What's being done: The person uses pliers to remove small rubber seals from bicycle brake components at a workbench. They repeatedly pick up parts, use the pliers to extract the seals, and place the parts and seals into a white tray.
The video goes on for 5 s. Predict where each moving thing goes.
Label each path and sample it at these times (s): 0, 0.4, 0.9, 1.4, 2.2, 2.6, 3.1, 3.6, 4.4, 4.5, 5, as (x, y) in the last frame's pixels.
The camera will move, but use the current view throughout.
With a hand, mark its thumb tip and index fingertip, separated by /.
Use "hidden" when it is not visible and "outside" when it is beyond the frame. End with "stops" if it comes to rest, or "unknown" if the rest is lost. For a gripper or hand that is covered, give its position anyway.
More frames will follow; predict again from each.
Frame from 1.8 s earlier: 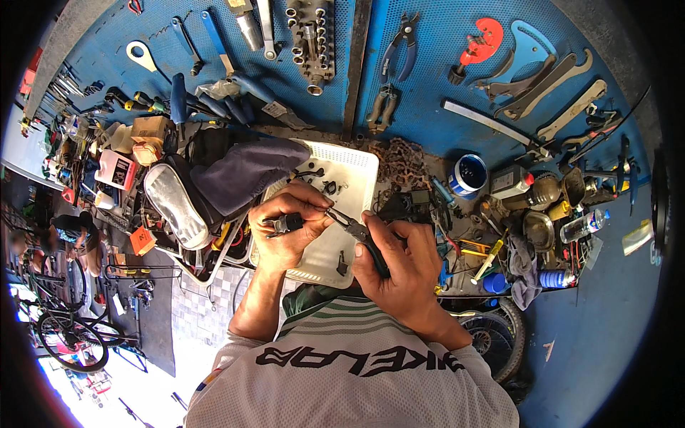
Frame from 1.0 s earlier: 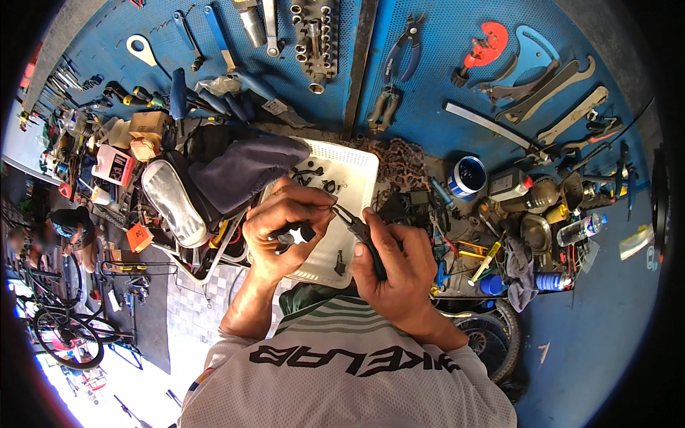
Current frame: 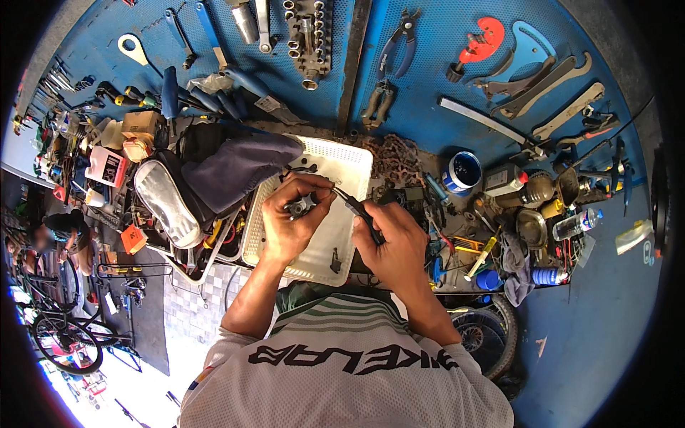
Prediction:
dark-handled snap-ring pliers: (358, 209) (356, 210) (354, 215) (339, 216) (437, 203) (419, 217) (395, 209) (373, 200) (388, 195) (388, 195) (375, 201)
black bicycle brake lever assembly: (301, 205) (308, 202) (311, 210) (311, 210) (301, 206) (303, 209) (309, 215) (304, 214) (304, 214) (305, 214) (311, 215)
left hand: (329, 198)/(321, 198) (329, 202)/(322, 196) (323, 212)/(317, 203) (321, 215)/(318, 205) (318, 209)/(308, 204) (321, 212)/(310, 210) (326, 219)/(315, 216) (323, 216)/(312, 214) (323, 216)/(313, 216) (324, 216)/(314, 215) (330, 219)/(323, 216)
right hand: (357, 225)/(364, 208) (354, 216)/(359, 205) (353, 223)/(357, 211) (345, 226)/(348, 214) (424, 203)/(426, 202) (409, 218)/(412, 219) (372, 210)/(384, 193) (372, 212)/(377, 200) (373, 216)/(379, 202) (373, 216)/(379, 201) (369, 211)/(380, 201)

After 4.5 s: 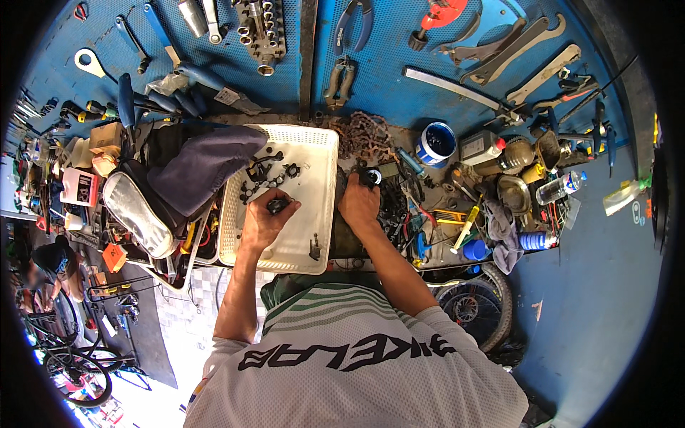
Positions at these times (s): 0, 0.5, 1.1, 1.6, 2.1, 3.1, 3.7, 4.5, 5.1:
dark-handled snap-ring pliers: (362, 174) (349, 182) (356, 175) (357, 177) (355, 178) (334, 205) (323, 215) stops
black bicycle brake lever assembly: (277, 204) (284, 205) (291, 204) (282, 217) (270, 216) (239, 205) (238, 205) (235, 207) (233, 213)
left hand: (297, 204)/(287, 204) (303, 206)/(296, 204) (327, 207)/(324, 206) (321, 228)/(314, 220) (306, 229)/(299, 216) (272, 214)/(265, 189) (271, 217)/(266, 189) (271, 220)/(265, 194) (280, 227)/(267, 202)
right hand: (349, 197)/(353, 182) (344, 193)/(354, 181) (331, 214)/(340, 193) (336, 225)/(340, 199) (372, 203)/(333, 191) (328, 226)/(334, 191) (327, 232)/(327, 197) stops

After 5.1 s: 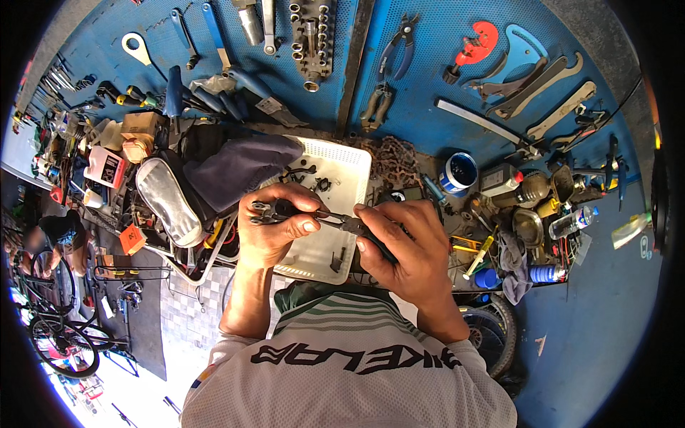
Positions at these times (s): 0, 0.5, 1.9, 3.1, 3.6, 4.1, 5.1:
left hand: (317, 230)/(307, 206) (318, 234)/(306, 209) (319, 239)/(308, 218) (320, 230)/(314, 212) (323, 226)/(314, 208) (328, 215)/(309, 201) (328, 215)/(313, 205)

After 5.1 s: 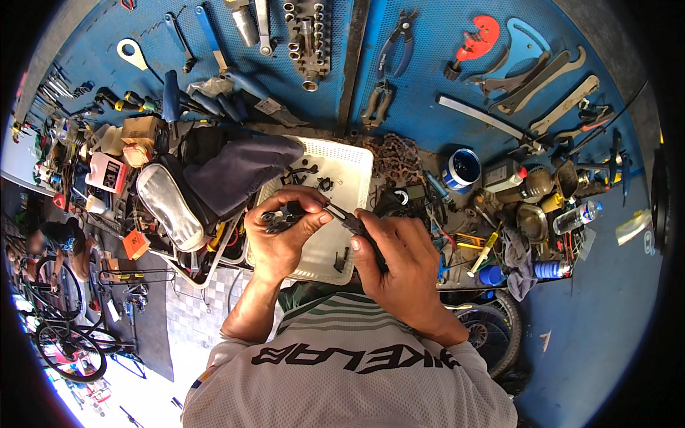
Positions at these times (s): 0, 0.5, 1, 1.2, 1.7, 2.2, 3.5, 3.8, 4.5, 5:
black bicycle brake lever assembly: (281, 218) (279, 220) (280, 223) (281, 224) (286, 228) (285, 227) (281, 215) (280, 210) (284, 211) (301, 218)
left hand: (330, 218)/(314, 208) (329, 219)/(312, 209) (324, 216)/(313, 207) (323, 214)/(313, 206) (310, 224)/(317, 207) (318, 216)/(314, 209) (323, 223)/(313, 205) (323, 224)/(317, 206) (321, 221)/(315, 207) (331, 221)/(329, 214)
right hand: (355, 241)/(361, 214) (353, 240)/(358, 210) (358, 234)/(357, 207) (355, 233)/(355, 205) (354, 234)/(355, 204) (353, 232)/(358, 208) (352, 236)/(354, 212) (353, 237)/(355, 212) (352, 233)/(356, 211) (345, 221)/(353, 212)

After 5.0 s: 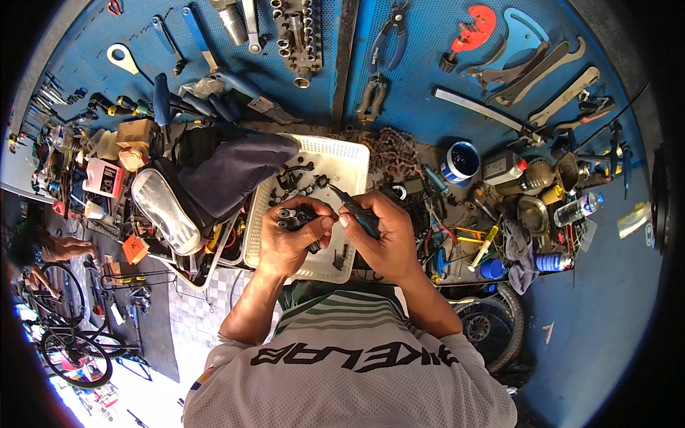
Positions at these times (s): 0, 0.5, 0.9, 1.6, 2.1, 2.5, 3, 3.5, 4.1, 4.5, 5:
dark-handled snap-ring pliers: (356, 210) (357, 207) (357, 204) (359, 229) (355, 228) (357, 228) (355, 240) (352, 248) stops
black bicycle brake lever assembly: (296, 218) (299, 221) (292, 220) (280, 216) (278, 220) (275, 217) (280, 220) (281, 225) (280, 226) (278, 226) (275, 230)
left hand: (327, 220)/(325, 213) (325, 220)/(327, 214) (318, 220)/(314, 216) (301, 220)/(298, 201) (310, 228)/(302, 213) (310, 212)/(300, 200) (303, 224)/(303, 214) (302, 240)/(302, 229) (299, 241)/(302, 233) (302, 240)/(304, 229) (309, 241)/(305, 231)
right hand: (342, 220)/(349, 210) (342, 222)/(342, 214) (343, 220)/(349, 199) (364, 245)/(369, 220) (359, 244)/(366, 218) (362, 242)/(370, 221) (357, 254)/(362, 230) (356, 260)/(360, 233) (356, 263)/(361, 237) stops

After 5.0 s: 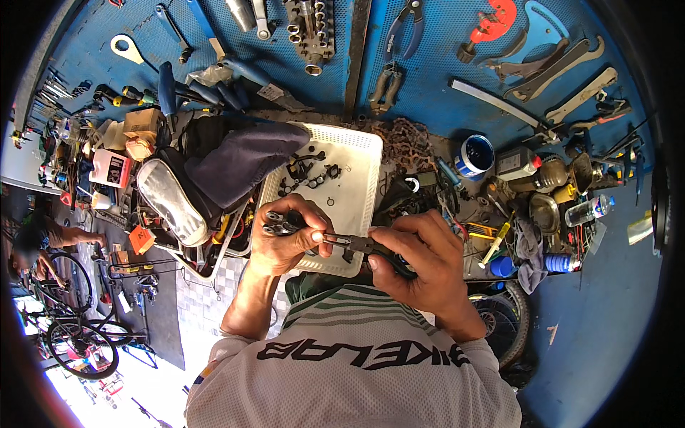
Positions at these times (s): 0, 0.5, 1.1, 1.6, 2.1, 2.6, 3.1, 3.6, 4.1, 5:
dark-handled snap-ring pliers: (365, 245) (367, 243) (375, 233) (375, 232) (373, 234) (372, 222) (366, 211) (368, 210) (413, 256) hidden
black bicycle brake lever assembly: (284, 224) (283, 222) (293, 223) (307, 220) (306, 217) (306, 202) (311, 198) (311, 201) (297, 202) (311, 234)
left hand: (319, 235)/(315, 225) (325, 235)/(318, 227) (333, 235)/(332, 223) (346, 233)/(341, 222) (346, 233)/(341, 224) (340, 215)/(341, 207) (335, 205)/(337, 198) (332, 204)/(334, 200) (319, 200)/(321, 195) (336, 235)/(335, 232)
right hand: (372, 259)/(376, 233) (374, 257)/(378, 231) (373, 246)/(376, 225) (374, 241)/(371, 225) (375, 243)/(370, 229) (373, 232)/(373, 222) (366, 218)/(373, 209) (363, 214)/(372, 206) (408, 262)/(410, 251) (407, 279)/(412, 273)

